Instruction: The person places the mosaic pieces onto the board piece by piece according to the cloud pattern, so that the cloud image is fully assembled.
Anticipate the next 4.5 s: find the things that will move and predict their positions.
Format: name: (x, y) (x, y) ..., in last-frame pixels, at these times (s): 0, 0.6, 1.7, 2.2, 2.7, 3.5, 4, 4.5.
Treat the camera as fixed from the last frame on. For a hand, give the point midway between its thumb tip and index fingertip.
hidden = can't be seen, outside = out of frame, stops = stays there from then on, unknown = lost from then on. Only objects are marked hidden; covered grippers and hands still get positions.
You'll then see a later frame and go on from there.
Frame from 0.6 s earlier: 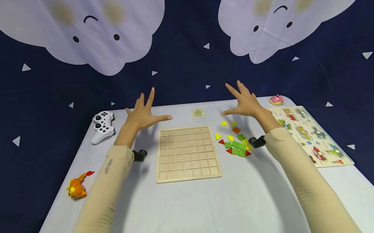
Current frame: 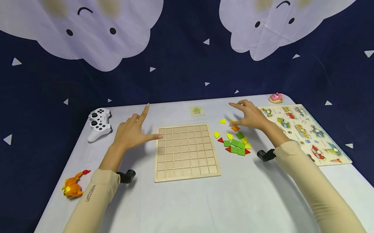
orange square mosaic piece: (235, 129) (235, 129) (235, 127) (222, 129) (201, 130) (184, 134) stops
left hand: (155, 120) (156, 137) (158, 152) (158, 152) unknown
right hand: (231, 114) (231, 121) (238, 130) (225, 130) (204, 132) (187, 135) (185, 137) (198, 126)

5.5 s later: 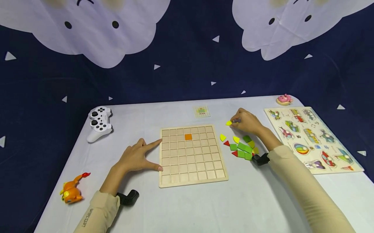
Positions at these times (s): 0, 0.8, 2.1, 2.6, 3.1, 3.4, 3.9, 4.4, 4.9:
yellow quarter-circle mosaic piece: (229, 123) (221, 123) (187, 135) (181, 137) stops
right hand: (232, 124) (224, 125) (189, 137) (183, 139) (182, 140) (182, 139) (199, 131) (222, 136) (224, 139)

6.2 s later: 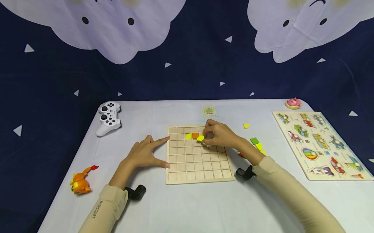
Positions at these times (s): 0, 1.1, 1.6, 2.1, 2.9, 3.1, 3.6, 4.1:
yellow quarter-circle mosaic piece: (200, 138) (181, 142) stops
yellow quarter-circle mosaic piece: (244, 141) (244, 141) (244, 141) (243, 140) (243, 140) (243, 140) (242, 140) (230, 137)
right hand: (204, 140) (183, 144) (184, 143) (222, 133) (245, 143) (245, 143) (245, 143) (233, 140)

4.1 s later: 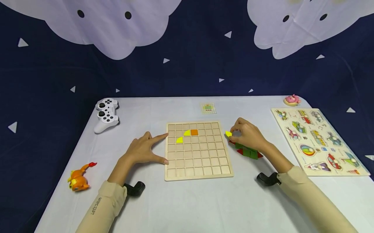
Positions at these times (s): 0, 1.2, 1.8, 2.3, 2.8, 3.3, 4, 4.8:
yellow quarter-circle mosaic piece: (228, 134) (181, 146) stops
yellow quarter-circle mosaic piece: (245, 122) (245, 122) (245, 122) (245, 122) (245, 121) (246, 121) (244, 120) (215, 125)
right hand: (231, 137) (184, 147) (182, 149) (202, 132) (238, 121) (248, 122) (246, 122) (216, 127)

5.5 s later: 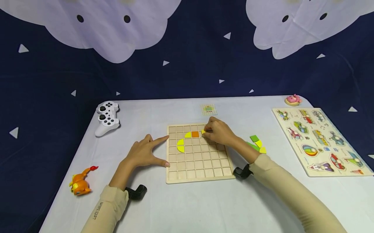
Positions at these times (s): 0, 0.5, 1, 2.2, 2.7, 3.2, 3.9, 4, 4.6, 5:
yellow quarter-circle mosaic piece: (259, 144) (259, 144) hidden (259, 142) (260, 142) (260, 140) (232, 139) (228, 139) (213, 139) (210, 139)
right hand: (204, 134) (203, 136) (205, 133) (262, 143) (262, 143) (260, 141) (232, 141) (228, 141) (214, 142) (211, 142)

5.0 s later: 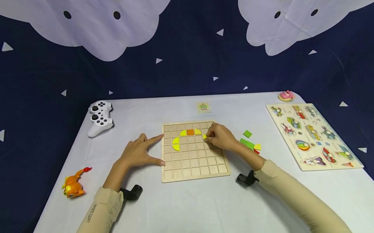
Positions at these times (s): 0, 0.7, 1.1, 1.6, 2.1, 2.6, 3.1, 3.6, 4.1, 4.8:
right hand: (206, 139) (228, 139) (256, 144) (259, 148) (261, 148) (261, 148) (263, 148) (263, 146) (259, 146) (259, 147)

